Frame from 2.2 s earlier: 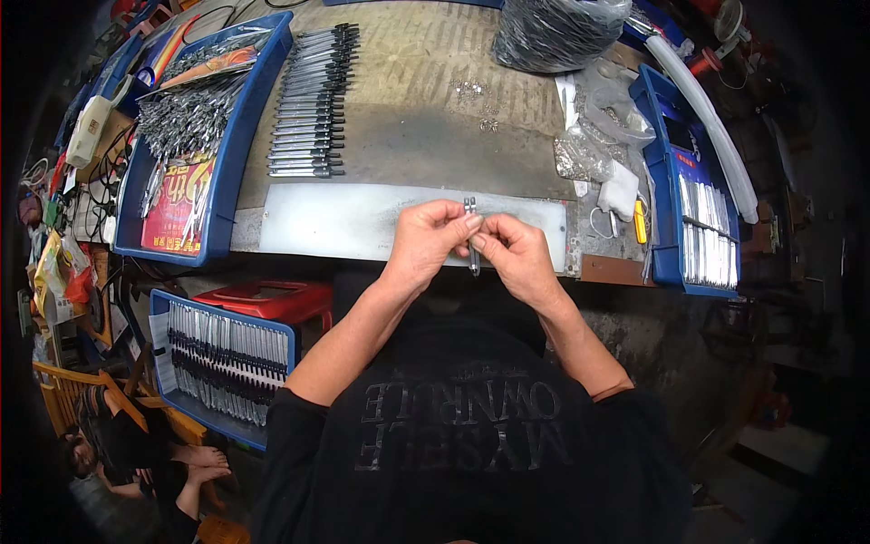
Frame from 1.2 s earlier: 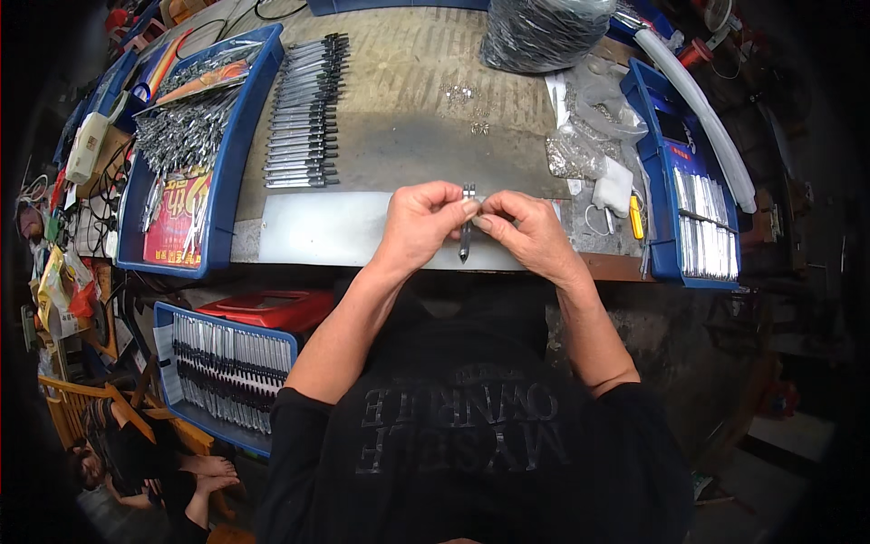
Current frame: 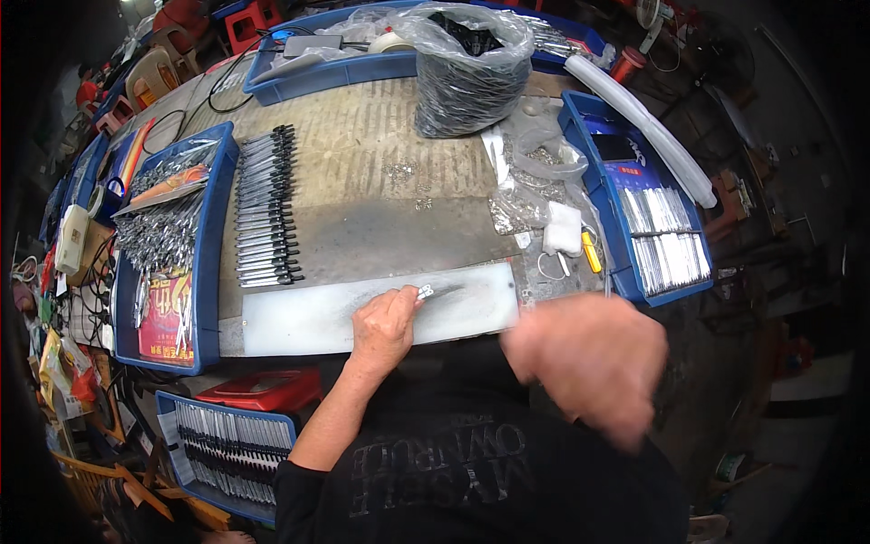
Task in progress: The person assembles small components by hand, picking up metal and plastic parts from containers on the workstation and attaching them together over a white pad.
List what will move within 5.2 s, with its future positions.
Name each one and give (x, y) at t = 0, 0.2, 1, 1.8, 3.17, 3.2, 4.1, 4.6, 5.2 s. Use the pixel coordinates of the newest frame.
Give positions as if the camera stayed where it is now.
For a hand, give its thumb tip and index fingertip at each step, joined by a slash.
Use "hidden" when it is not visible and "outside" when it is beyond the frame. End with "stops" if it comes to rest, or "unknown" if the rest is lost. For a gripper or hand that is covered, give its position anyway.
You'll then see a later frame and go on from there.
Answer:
pair of clear pen barrels: (421, 294) (425, 294) (426, 294) (423, 297) (425, 297) (425, 293) (424, 312) (430, 320) (430, 328)
pair of black pen grips: hidden hidden hidden hidden (456, 150) (456, 150) (458, 300) (447, 315) (448, 324)
left hand: (418, 299)/(414, 294) (422, 300)/(417, 294) (422, 300)/(417, 293) (420, 299)/(415, 298) (418, 299)/(414, 298) (418, 299)/(415, 297) (420, 315)/(416, 307) (420, 324)/(419, 318) (420, 330)/(422, 322)
right hand: (547, 379)/(552, 374) (710, 535)/(690, 509) (684, 521)/(667, 495) (762, 404)/(724, 396) (466, 106)/(454, 104) (464, 133)/(452, 131) (458, 308)/(445, 290) (449, 323)/(438, 306) (447, 336)/(439, 310)

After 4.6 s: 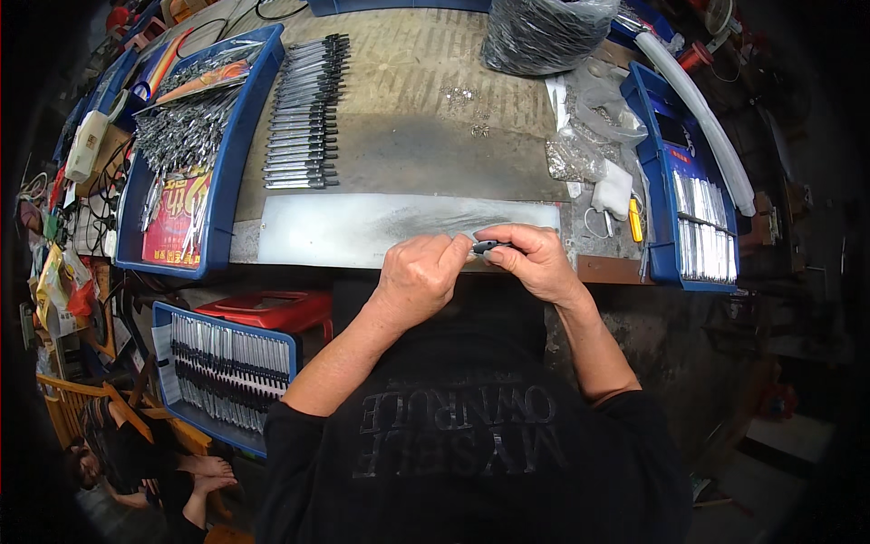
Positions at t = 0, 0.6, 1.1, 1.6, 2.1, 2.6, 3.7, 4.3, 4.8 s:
pair of clear pen barrels: (470, 249) (470, 256) (473, 258) (476, 254) (478, 251) (480, 249) (476, 247) (478, 240) (459, 221)
pair of black pen grips: (489, 246) (490, 255) (487, 257) (491, 253) (491, 250) (493, 249) (490, 246) (491, 240) (472, 218)
left hand: (458, 251)/(459, 244) (458, 257)/(463, 249) (459, 261)/(467, 249) (464, 256)/(469, 246) (465, 253)/(469, 247) (467, 253)/(470, 246) (461, 252)/(467, 244) (467, 245)/(470, 236) (456, 229)/(450, 222)
right hand: (490, 255)/(480, 235) (486, 268)/(484, 238) (491, 269)/(490, 249) (499, 259)/(498, 240) (498, 258)/(499, 239) (497, 260)/(497, 237) (494, 253)/(492, 235) (496, 248)/(494, 230) (513, 206)/(511, 188)

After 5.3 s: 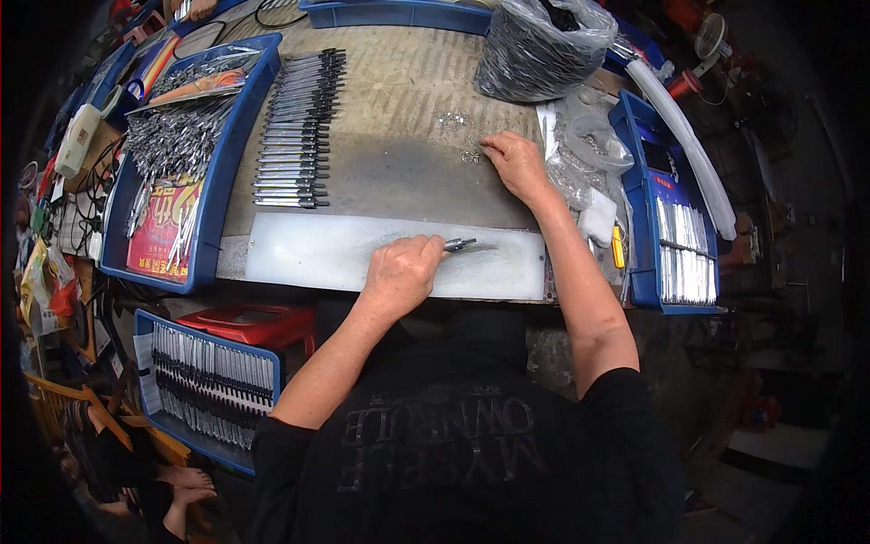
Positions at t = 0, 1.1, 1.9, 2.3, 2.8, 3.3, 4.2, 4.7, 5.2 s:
right hand: (487, 149)/(484, 141) (490, 147)/(491, 146) (467, 238)/(475, 235) (467, 237)/(476, 235) (491, 147)/(490, 140) (486, 142)/(483, 141) (476, 232)/(485, 229) (469, 242)/(474, 238) (467, 240)/(477, 233)

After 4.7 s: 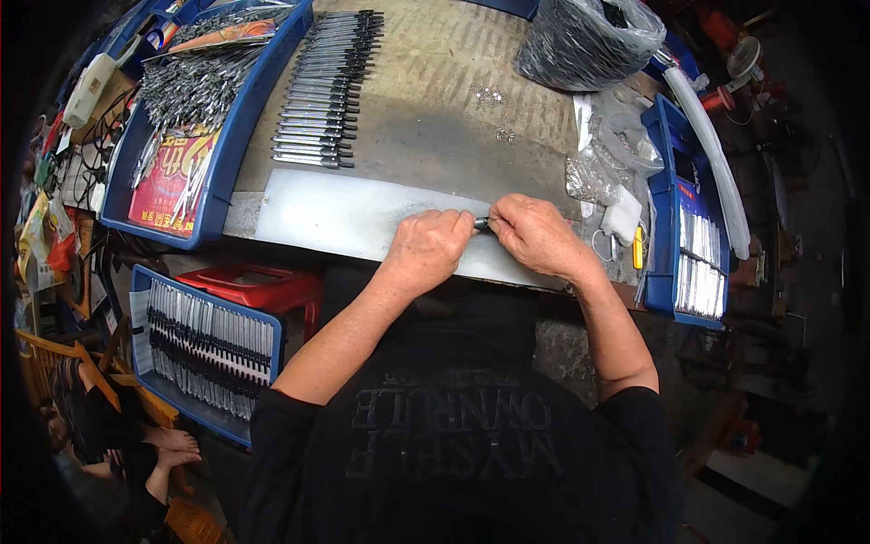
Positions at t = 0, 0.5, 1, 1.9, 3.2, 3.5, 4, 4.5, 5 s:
pair of clear pen barrels: (474, 224) (472, 224) (472, 225) (395, 148) hidden hidden hidden hidden hidden
pair of black pen grips: (483, 223) (481, 224) (476, 225) (406, 146) hidden hidden hidden hidden hidden
left hand: (469, 229)/(461, 225) (466, 229)/(461, 225) (470, 231)/(459, 230) (390, 161)/(390, 150) (335, 88)/(343, 75) (273, 109)/(269, 95) (201, 180)/(196, 180) (189, 168)/(186, 165) (195, 138)/(194, 130)
right hand: (495, 222)/(500, 219) (493, 220)/(504, 214) (482, 223)/(483, 221) (490, 218)/(489, 207) (485, 222)/(485, 217) stops

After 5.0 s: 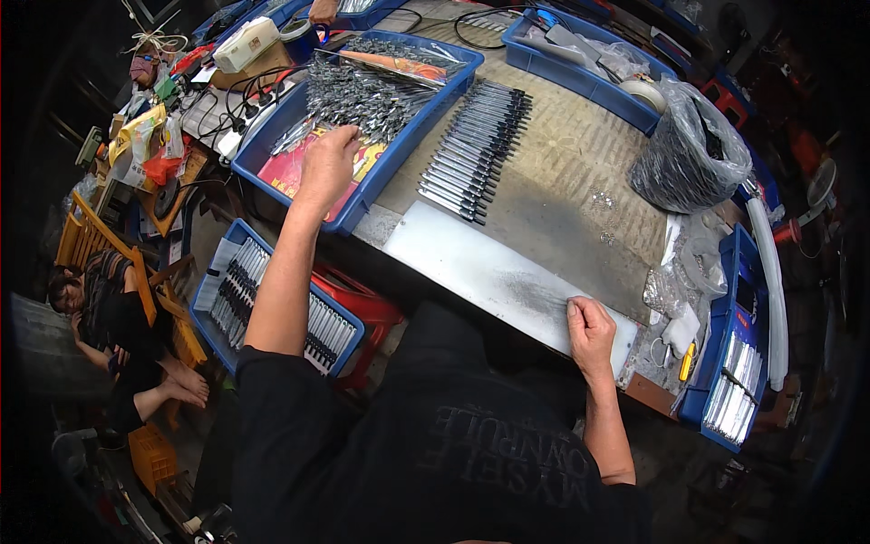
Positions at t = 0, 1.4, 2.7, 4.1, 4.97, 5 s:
pair of thin pen refills: hidden (550, 317) (533, 298) (572, 327) stops
left hand: (358, 141)/(358, 134) (553, 309)/(555, 310) (540, 294)/(537, 293) (578, 315)/(579, 315) stops

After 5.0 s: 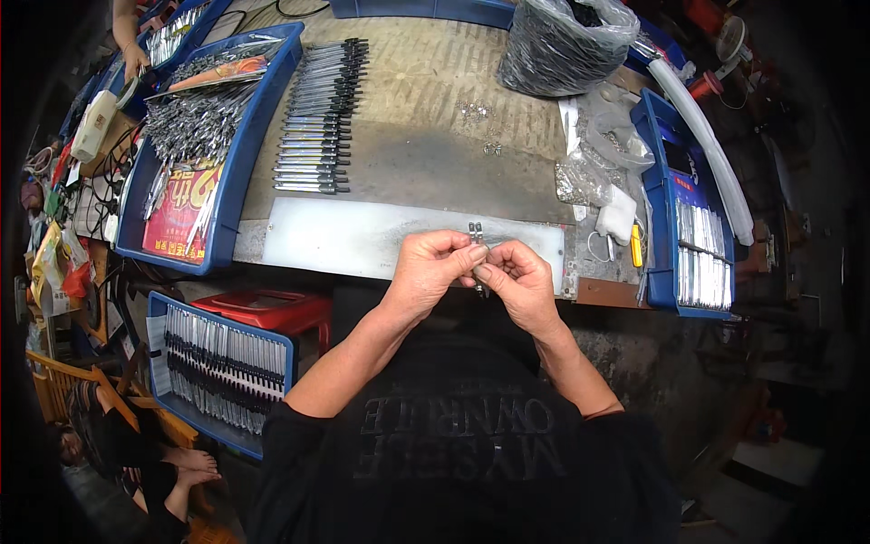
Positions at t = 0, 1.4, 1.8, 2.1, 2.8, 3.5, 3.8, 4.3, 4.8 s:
second pair of clear pen barrels: (478, 254) (474, 253) (470, 276) (471, 276) (467, 232) (452, 236) (455, 235) stops
second pair of black pen grips: hidden hidden hidden hidden hidden hidden hidden (585, 15) (536, 179)
left hand: (482, 247)/(482, 251) (479, 244)/(479, 247) (477, 273)/(471, 275) (478, 278)/(470, 276) (459, 237)/(456, 234) (448, 242)/(443, 234) (452, 242)/(445, 234) stops
right hand: (481, 267)/(484, 263) (473, 261)/(478, 262) (491, 257)/(496, 245) (485, 258)/(492, 256) (492, 204)/(498, 213) (560, 15)/(554, 8) (563, 23)/(560, 14) (588, 2)/(585, 2) (536, 152)/(524, 158)

